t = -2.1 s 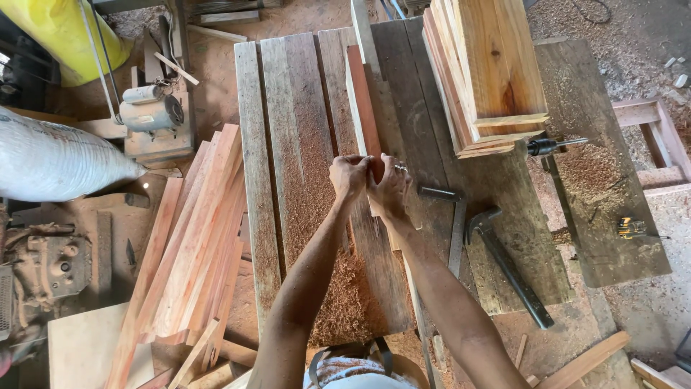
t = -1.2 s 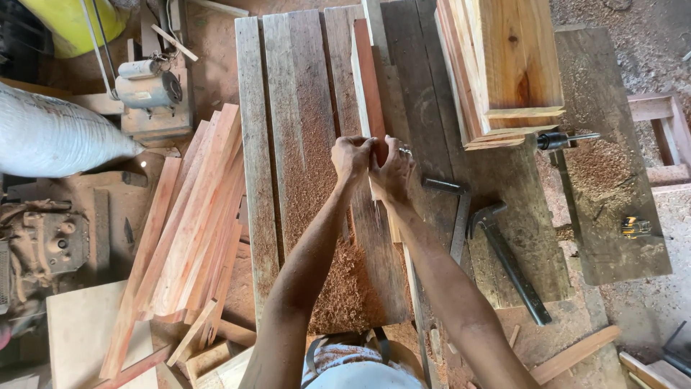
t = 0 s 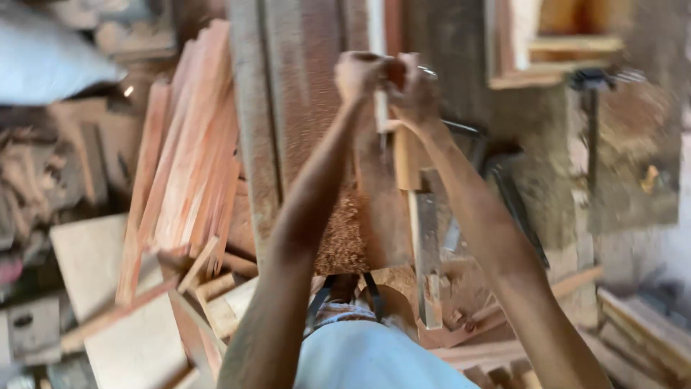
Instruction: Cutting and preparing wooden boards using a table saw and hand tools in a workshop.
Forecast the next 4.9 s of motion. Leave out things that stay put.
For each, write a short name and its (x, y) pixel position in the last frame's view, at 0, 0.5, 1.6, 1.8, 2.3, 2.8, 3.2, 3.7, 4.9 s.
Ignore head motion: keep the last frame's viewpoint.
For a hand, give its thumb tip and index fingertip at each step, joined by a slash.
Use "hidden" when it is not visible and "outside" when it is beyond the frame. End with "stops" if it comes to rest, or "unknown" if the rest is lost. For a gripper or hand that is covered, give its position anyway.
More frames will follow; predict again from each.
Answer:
reddish wooden board: (387, 43) (382, 35) (374, 21) (372, 12) outside outside (358, 172) (364, 240) (407, 258)
left hand: (387, 58)/(384, 59) (378, 52)/(377, 54) (381, 50)/(377, 48) (382, 40)/(377, 39) outside (215, 148)/(212, 139) (338, 172)/(307, 68) (329, 210)/(342, 188) (403, 253)/(388, 218)
right hand: (381, 79)/(396, 61) (380, 124)/(373, 89) (380, 79)/(400, 48) (379, 74)/(398, 41) outside outside (413, 158)/(371, 77) (441, 353)/(429, 296) (401, 332)/(425, 303)

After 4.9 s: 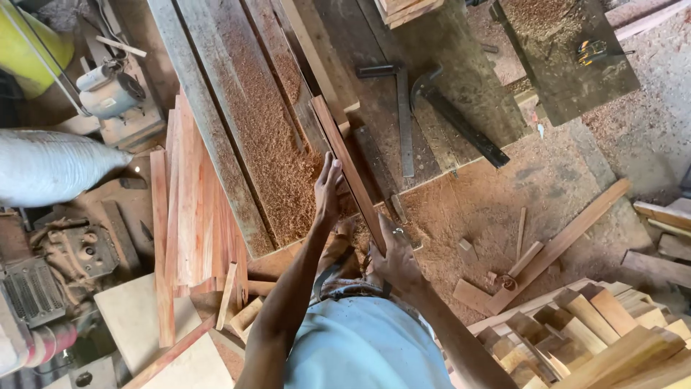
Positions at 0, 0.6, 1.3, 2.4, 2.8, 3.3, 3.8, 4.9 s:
reddish wooden board: (350, 175) (347, 170) (345, 164) (344, 158) (344, 155) (342, 148) (341, 144) (331, 130)
left hand: (336, 165)/(328, 153) (336, 157)/(326, 146) (334, 152)/(326, 142) (332, 145)/(325, 135) (329, 141)/(323, 132) (329, 136)/(322, 130) (324, 134)/(318, 129) (332, 153)/(327, 150)
right hand: (371, 246)/(384, 212) (371, 243)/(374, 219) (365, 234)/(380, 201) (362, 225)/(377, 193) (370, 226)/(375, 216) (369, 215)/(376, 191) (366, 210)/(376, 188) (358, 196)/(366, 178)

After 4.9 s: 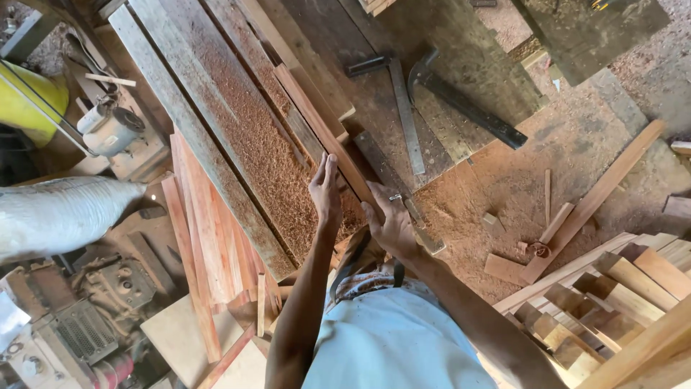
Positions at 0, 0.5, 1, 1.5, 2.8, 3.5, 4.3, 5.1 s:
reddish wooden board: (325, 137) (328, 136) (329, 130) (325, 130) (320, 121) (318, 117) (311, 108) (308, 97)
left hand: (331, 161)/(325, 155) (333, 156)/(327, 147) (334, 151)/(328, 142) (331, 146)/(327, 139) (324, 134)/(319, 127) (320, 129)/(318, 123) (315, 119)/(315, 117) (312, 111)/(312, 111)
right hand: (365, 205)/(370, 183) (367, 202)/(371, 179) (367, 200)/(374, 175) (362, 196)/(367, 169) (356, 183)/(365, 159) (352, 178)/(361, 156) (350, 168)/(355, 149) (347, 163)/(351, 140)

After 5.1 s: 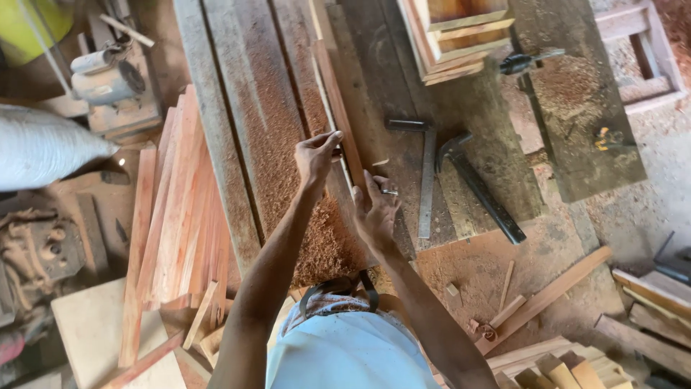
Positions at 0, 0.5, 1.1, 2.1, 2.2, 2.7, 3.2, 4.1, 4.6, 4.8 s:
reddish wooden board: (339, 119) (339, 111) (338, 106) (344, 140) (345, 142) (343, 150) (341, 148) (341, 142) stops
left hand: (338, 133)/(337, 132) (337, 127)/(334, 126) (336, 123)/(333, 122) (341, 153)/(343, 162) (346, 174)/(346, 178) (347, 177)/(347, 178) (346, 173)/(345, 176) (344, 164)/(344, 170) stops
right hand: (355, 190)/(365, 171) (354, 184)/(364, 166) (352, 181)/(362, 163) (366, 204)/(367, 195) (360, 203)/(366, 190) (358, 201)/(363, 187) (356, 197)/(363, 185) (353, 192)/(358, 177) (351, 196)/(358, 175) (352, 198)/(357, 175)

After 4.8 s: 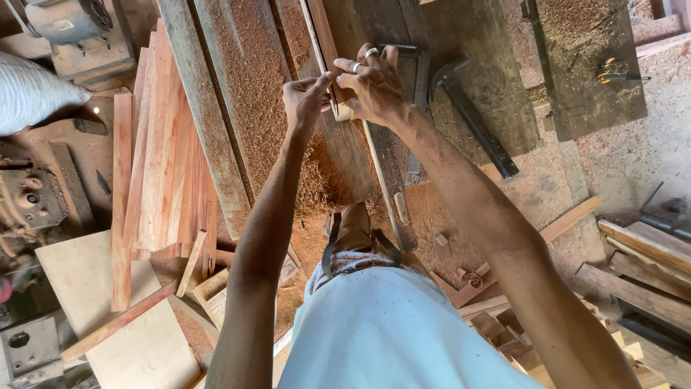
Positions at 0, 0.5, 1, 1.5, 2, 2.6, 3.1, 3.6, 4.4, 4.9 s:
reddish wooden board: (324, 46) (320, 44) (319, 38) (313, 30) (310, 24) outside outside outside outside outside
left hand: (329, 73)/(329, 81) (328, 70)/(327, 78) (326, 66)/(326, 74) (338, 87)/(340, 79) (335, 83)/(332, 83) (334, 73)/(333, 70) (335, 69)/(332, 65) (328, 65)/(330, 64) (326, 63)/(326, 60) (328, 59)/(329, 54)
right hand: (339, 117)/(344, 90) (344, 98)/(344, 89) (345, 94)/(343, 85) (342, 89)/(342, 84) (337, 81)/(338, 78) (334, 76)/(340, 71) (337, 72)/(340, 64) (326, 73)/(330, 64) (325, 65)/(329, 59) (324, 64)/(331, 50)

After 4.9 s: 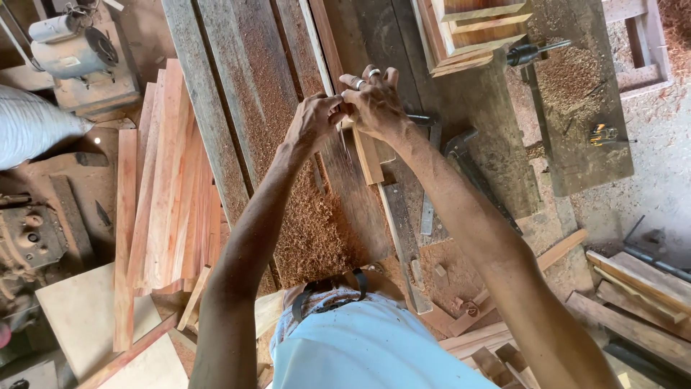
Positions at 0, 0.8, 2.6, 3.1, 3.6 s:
reddish wooden board: (322, 45) outside outside outside outside
left hand: (345, 113)/(345, 108) (212, 142)/(202, 128) unknown
right hand: (341, 119)/(348, 107) (324, 26)/(316, 4) (603, 8)/(579, 33) outside (475, 239)/(480, 224)

